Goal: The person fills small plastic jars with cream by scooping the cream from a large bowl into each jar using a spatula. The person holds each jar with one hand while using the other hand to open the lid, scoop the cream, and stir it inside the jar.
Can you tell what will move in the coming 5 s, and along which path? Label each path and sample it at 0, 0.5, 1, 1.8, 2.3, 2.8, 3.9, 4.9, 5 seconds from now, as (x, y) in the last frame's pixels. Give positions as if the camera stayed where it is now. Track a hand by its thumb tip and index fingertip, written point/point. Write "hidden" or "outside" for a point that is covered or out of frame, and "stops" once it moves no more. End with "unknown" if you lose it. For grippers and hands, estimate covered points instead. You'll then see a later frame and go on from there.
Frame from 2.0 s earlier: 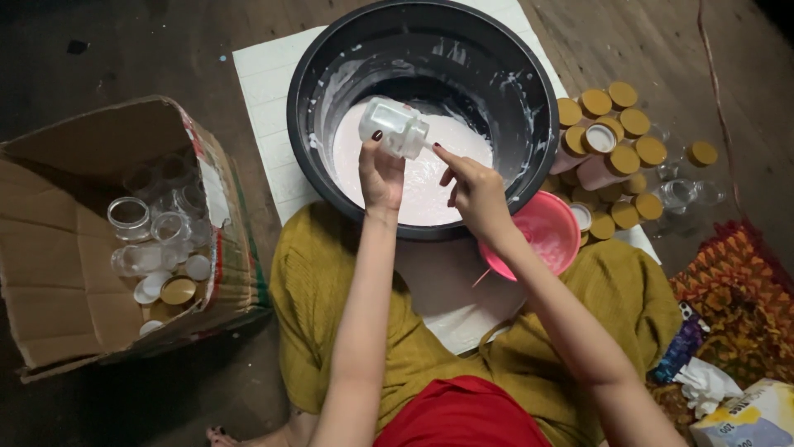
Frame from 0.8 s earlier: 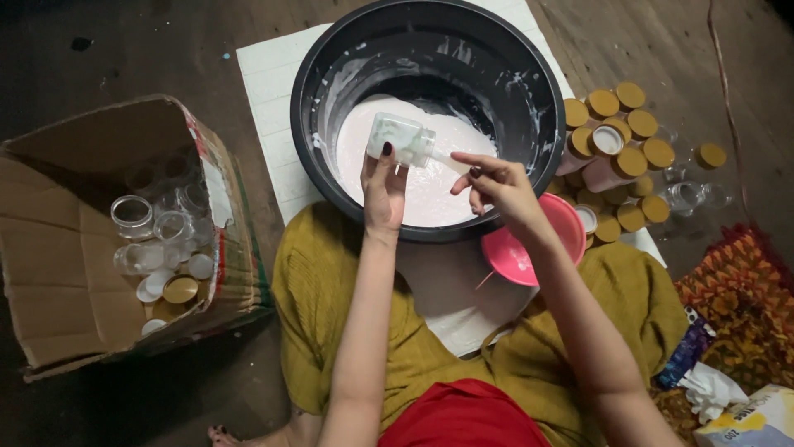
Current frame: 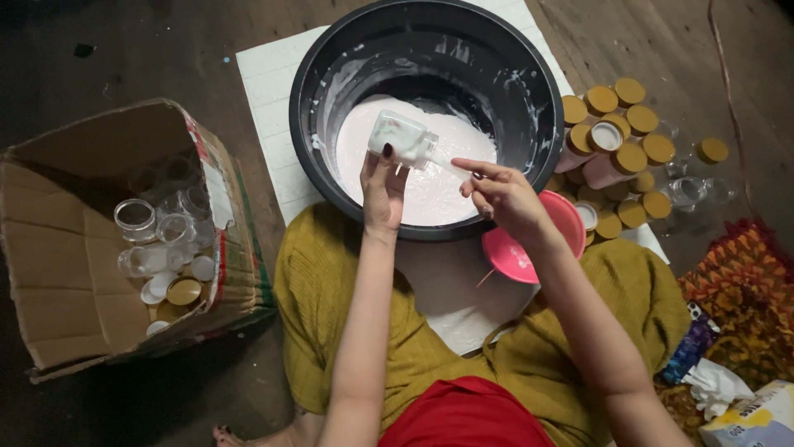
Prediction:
small clear plastic jar: (402, 139) (403, 140) (399, 140) (393, 139) (381, 137) (383, 135) (386, 143) (401, 147) (400, 146)
green-tipped spatula: (442, 163) (435, 152) (439, 158) (450, 180) (487, 195) (481, 213) (477, 212) (457, 186) (452, 188)
left hand: (389, 149)/(384, 135) (386, 147)/(387, 135) (389, 148)/(383, 135) (378, 146)/(379, 132) (365, 147)/(366, 132) (368, 144)/(367, 129) (375, 151)/(368, 138) (388, 155)/(384, 141) (387, 156)/(382, 141)
right hand: (477, 178)/(458, 159) (472, 185)/(444, 156) (475, 184)/(460, 161) (479, 195)/(465, 175) (526, 232)/(507, 205) (524, 234)/(498, 220) (521, 227)/(497, 217) (501, 212)/(480, 192) (482, 210)/(474, 190)

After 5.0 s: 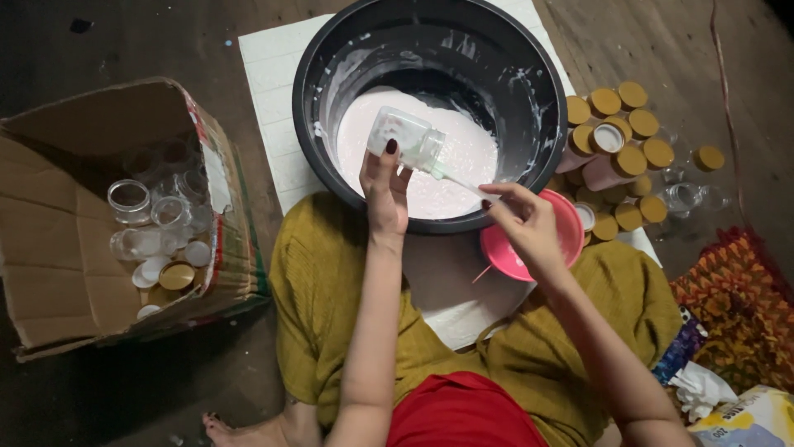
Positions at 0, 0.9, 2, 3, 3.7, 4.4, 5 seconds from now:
small clear plastic jar: (406, 138) (407, 140) (396, 142) (415, 146) (416, 147) (419, 148) (407, 144)
green-tipped spatula: (457, 181) (472, 173) (483, 179) (476, 173) (462, 186) (475, 177) (478, 184)
left hand: (393, 147)/(387, 132) (396, 149)/(388, 128) (387, 146)/(378, 132) (404, 149)/(402, 139) (405, 151)/(398, 132) (410, 152)/(402, 131) (398, 150)/(390, 131)
right hand: (486, 205)/(479, 184) (496, 187)/(499, 213) (509, 208)/(510, 233) (517, 197)/(500, 186) (488, 206)/(483, 198) (500, 191)/(493, 185) (506, 201)/(496, 207)

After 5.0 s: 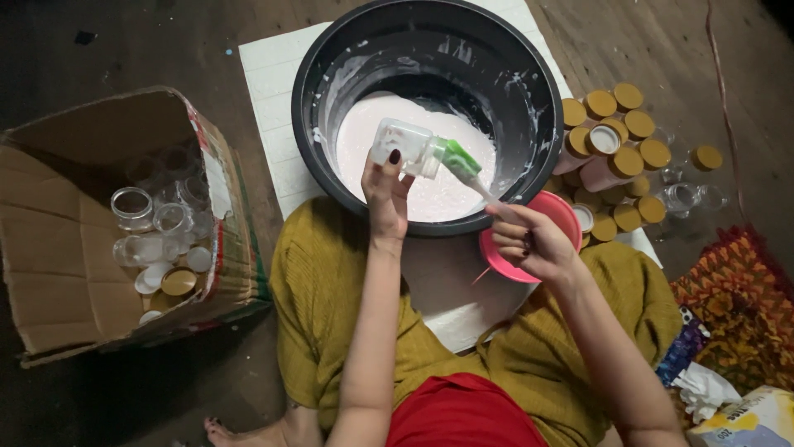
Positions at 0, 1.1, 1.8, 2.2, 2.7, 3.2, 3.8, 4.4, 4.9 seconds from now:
small clear plastic jar: (407, 148) (410, 151) (417, 156) (408, 156) (405, 153) (407, 152) (422, 157) (416, 156) (403, 154)
green-tipped spatula: (478, 186) (494, 183) (462, 186) (473, 181) (500, 179) (493, 191) (469, 170) (467, 204) (495, 183)
left hand: (397, 154)/(390, 135) (398, 157)/(390, 135) (404, 163)/(396, 140) (389, 158)/(395, 145) (381, 158)/(391, 142) (386, 158)/(392, 143) (411, 160)/(408, 146) (409, 162)/(400, 138) (389, 161)/(384, 142)
right hand: (506, 203)/(496, 209) (533, 214)/(524, 200) (504, 214)/(491, 205) (531, 209)/(497, 203) (534, 217)/(520, 201) (537, 221)/(513, 212) (532, 205)/(497, 182) (502, 230)/(502, 228) (528, 217)/(521, 196)

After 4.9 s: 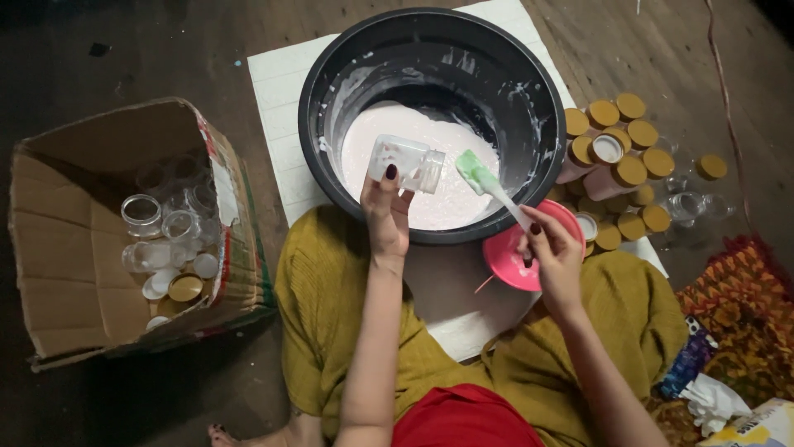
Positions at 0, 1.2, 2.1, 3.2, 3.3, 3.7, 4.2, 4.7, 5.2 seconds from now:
small clear plastic jar: (406, 164) (417, 165) (413, 168) (413, 169) (419, 170) (432, 178) (418, 191) (429, 179) (426, 187)
green-tipped spatula: (498, 192) (479, 206) (475, 213) (489, 209) (476, 209) (467, 188) (455, 215) (462, 196) (456, 207)
left hand: (392, 171)/(387, 152) (404, 169)/(403, 156) (403, 172)/(396, 152) (398, 172)/(397, 157) (404, 174)/(402, 158) (419, 179)/(418, 152) (413, 182)/(411, 163) (424, 181)/(417, 158) (426, 186)/(418, 165)
right hand: (531, 227)/(524, 205) (536, 236)/(509, 234) (506, 244)/(510, 246) (535, 243)/(522, 232) (533, 242)/(508, 232) (509, 232)/(486, 198) (488, 226)/(468, 215) (490, 224)/(477, 202) (476, 217)/(479, 214)

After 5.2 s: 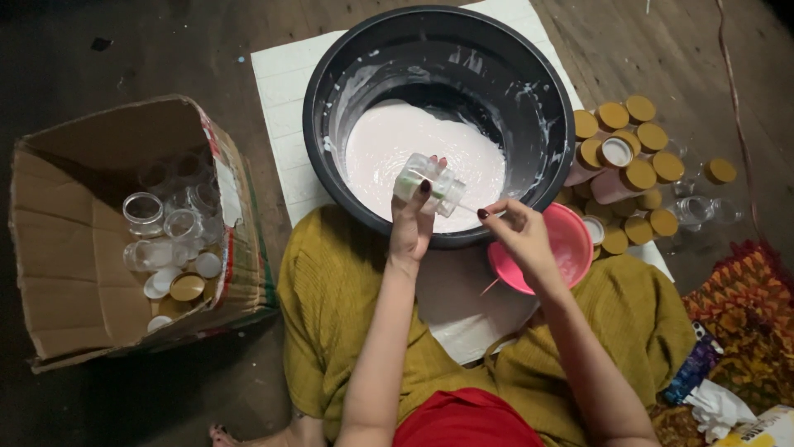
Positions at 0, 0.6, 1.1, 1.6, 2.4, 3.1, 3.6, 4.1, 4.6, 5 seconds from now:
green-tipped spatula: (460, 205) (466, 198) (455, 211) (474, 194) (463, 208) (453, 218) (458, 201) (460, 205) (460, 204) (479, 202)
left hand: (430, 184)/(422, 163) (426, 182)/(425, 160) (429, 186)/(426, 161) (427, 187)/(419, 163) (434, 190)/(422, 156) (413, 184)/(417, 156) (421, 183)/(416, 162) (409, 185)/(409, 151) (425, 190)/(419, 163) (416, 188)/(424, 148)
right hand: (480, 215)/(483, 212) (482, 211)/(484, 202) (485, 224)/(480, 222) (488, 210)/(485, 195) (489, 217)/(483, 215) (478, 233)/(464, 216) (493, 207)/(481, 215) (474, 222)/(473, 209) (487, 210)/(483, 222) (485, 208)/(489, 196)

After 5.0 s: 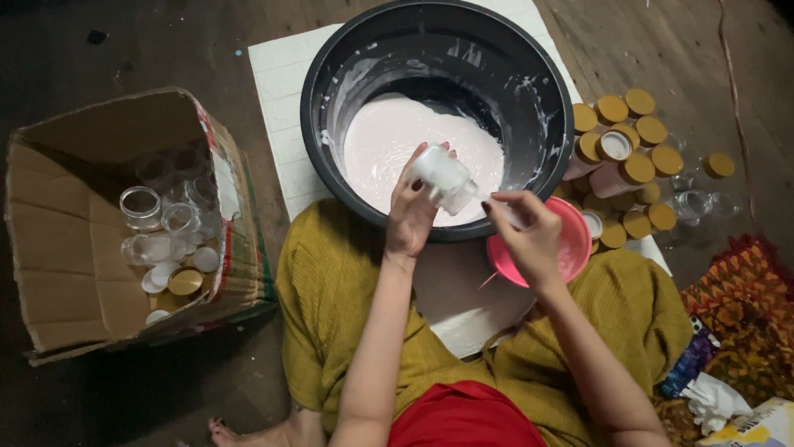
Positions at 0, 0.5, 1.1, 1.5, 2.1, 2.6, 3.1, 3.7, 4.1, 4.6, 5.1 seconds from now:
small clear plastic jar: (443, 178) (426, 185) (433, 181) (426, 185) (430, 180) (427, 177) (406, 159) (396, 153) (396, 155) (403, 152) (416, 154)
green-tipped spatula: (479, 199) (453, 213) (465, 205) (451, 212) (464, 206) (453, 202) (459, 194) (479, 203) (485, 193) (479, 197) (460, 182)
left hand: (416, 185)/(424, 144) (423, 182)/(422, 156) (426, 183)/(421, 146) (420, 179)/(424, 153) (419, 183)/(423, 148) (414, 178)/(417, 161) (385, 160)/(403, 141) (372, 141)/(394, 131) (374, 138)/(392, 134) (375, 134)/(395, 132) (400, 134)/(408, 133)
right hand: (485, 205)/(489, 193) (470, 219)/(468, 219) (475, 223)/(478, 207) (470, 220)/(467, 223) (472, 220)/(475, 206) (477, 208)/(468, 218) (495, 216)/(491, 209) (513, 235)/(494, 215) (520, 230)/(503, 215) (517, 228)/(499, 219) (497, 219)/(479, 190)

